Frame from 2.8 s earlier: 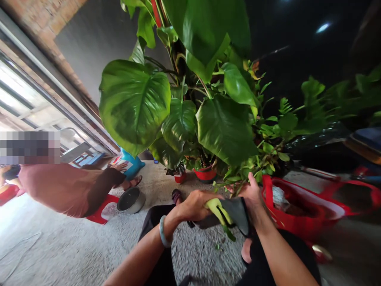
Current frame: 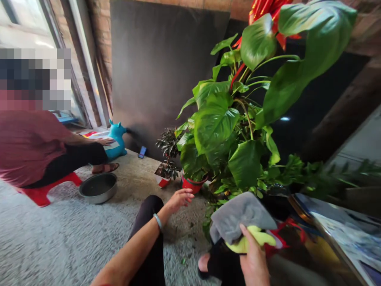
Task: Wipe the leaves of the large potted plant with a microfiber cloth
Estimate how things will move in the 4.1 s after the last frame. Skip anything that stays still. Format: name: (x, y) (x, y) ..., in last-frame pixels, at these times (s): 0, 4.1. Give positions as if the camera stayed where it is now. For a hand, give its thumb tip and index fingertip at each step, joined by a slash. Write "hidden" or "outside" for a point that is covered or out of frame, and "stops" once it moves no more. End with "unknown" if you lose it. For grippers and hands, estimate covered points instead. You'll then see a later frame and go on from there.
left hand: (193, 196)/(192, 192) (195, 176)/(194, 180)

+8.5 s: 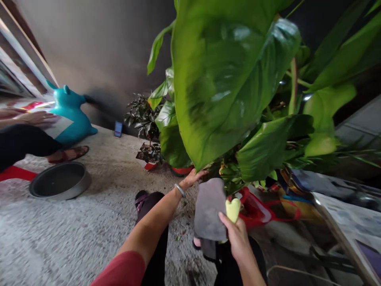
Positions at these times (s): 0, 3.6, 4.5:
gray and yellow microfiber cloth: (214, 211) outside (209, 191)
left hand: (207, 172)/(208, 174) (176, 154)/(181, 152) unknown
right hand: (221, 211)/(221, 211) outside/(267, 254) (225, 190)/(225, 193)

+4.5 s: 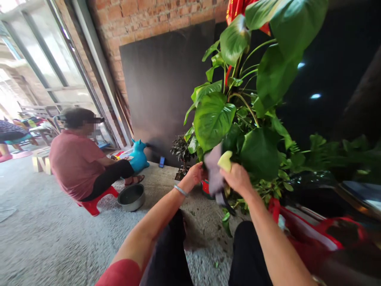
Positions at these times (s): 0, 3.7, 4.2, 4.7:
gray and yellow microfiber cloth: (217, 169) (228, 173) (238, 146) (280, 127)
right hand: (224, 168)/(225, 170) (236, 175)/(236, 176) (243, 158)/(242, 157) (263, 136)/(264, 137)

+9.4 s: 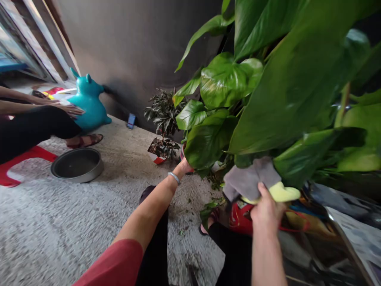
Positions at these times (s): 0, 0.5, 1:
gray and yellow microfiber cloth: (256, 182) (204, 225) (253, 187)
right hand: (254, 181)/(258, 182) (210, 225)/(211, 225) (252, 193)/(251, 196)

